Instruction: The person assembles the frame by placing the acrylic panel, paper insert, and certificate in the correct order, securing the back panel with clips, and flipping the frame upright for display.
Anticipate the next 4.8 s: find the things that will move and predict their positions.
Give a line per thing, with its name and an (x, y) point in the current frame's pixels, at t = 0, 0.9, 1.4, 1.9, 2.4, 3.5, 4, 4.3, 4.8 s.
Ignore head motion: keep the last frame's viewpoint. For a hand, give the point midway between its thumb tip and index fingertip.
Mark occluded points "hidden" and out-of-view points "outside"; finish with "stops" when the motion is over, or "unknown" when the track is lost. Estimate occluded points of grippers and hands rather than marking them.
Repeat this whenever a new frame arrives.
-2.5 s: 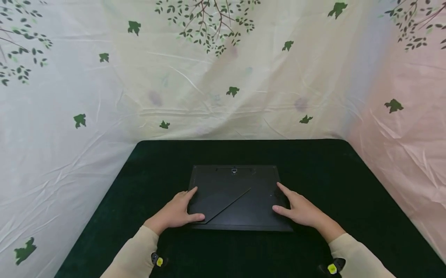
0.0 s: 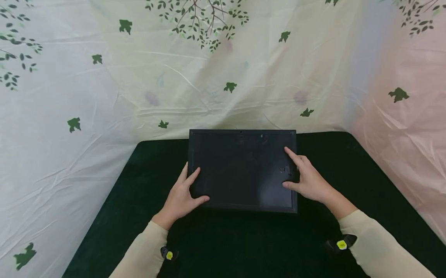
black picture frame with stand: (242, 170) (243, 146) (240, 145) (240, 145) (241, 143) (242, 149) (243, 154) (243, 159) (244, 160)
left hand: (205, 181) (208, 165) (207, 164) (207, 164) (206, 164) (216, 173) (217, 184) (218, 191) (219, 191)
right hand: (285, 166) (282, 144) (279, 144) (277, 144) (278, 143) (282, 148) (285, 154) (287, 163) (290, 165)

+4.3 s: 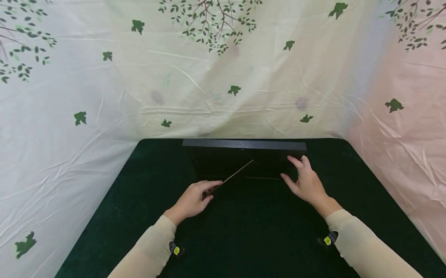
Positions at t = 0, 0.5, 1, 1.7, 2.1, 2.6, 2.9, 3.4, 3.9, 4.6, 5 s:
black picture frame with stand: (244, 160) (245, 161) (246, 161) (247, 161) (245, 154) (246, 152) (246, 152) (243, 153) (242, 155) (244, 154) (251, 152)
left hand: (218, 189) (219, 189) (194, 162) (195, 147) (197, 128) (208, 108) (217, 108) (218, 112) (228, 155) (246, 160) (248, 160)
right hand: (286, 166) (289, 167) (302, 151) (297, 151) (294, 155) (280, 166) (271, 171) (262, 174) (266, 174) (258, 177) (243, 181)

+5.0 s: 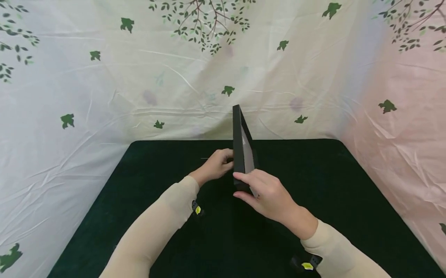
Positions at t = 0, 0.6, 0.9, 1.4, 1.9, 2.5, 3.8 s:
black picture frame with stand: (244, 154) (249, 158) (247, 163) (248, 164) (243, 167) (237, 167) (241, 156)
left hand: (241, 162) (229, 152) (228, 163) (240, 175) (228, 170) (204, 158) (197, 129)
right hand: (235, 185) (225, 184) (245, 167) (250, 145) (241, 134) (238, 134) (242, 130)

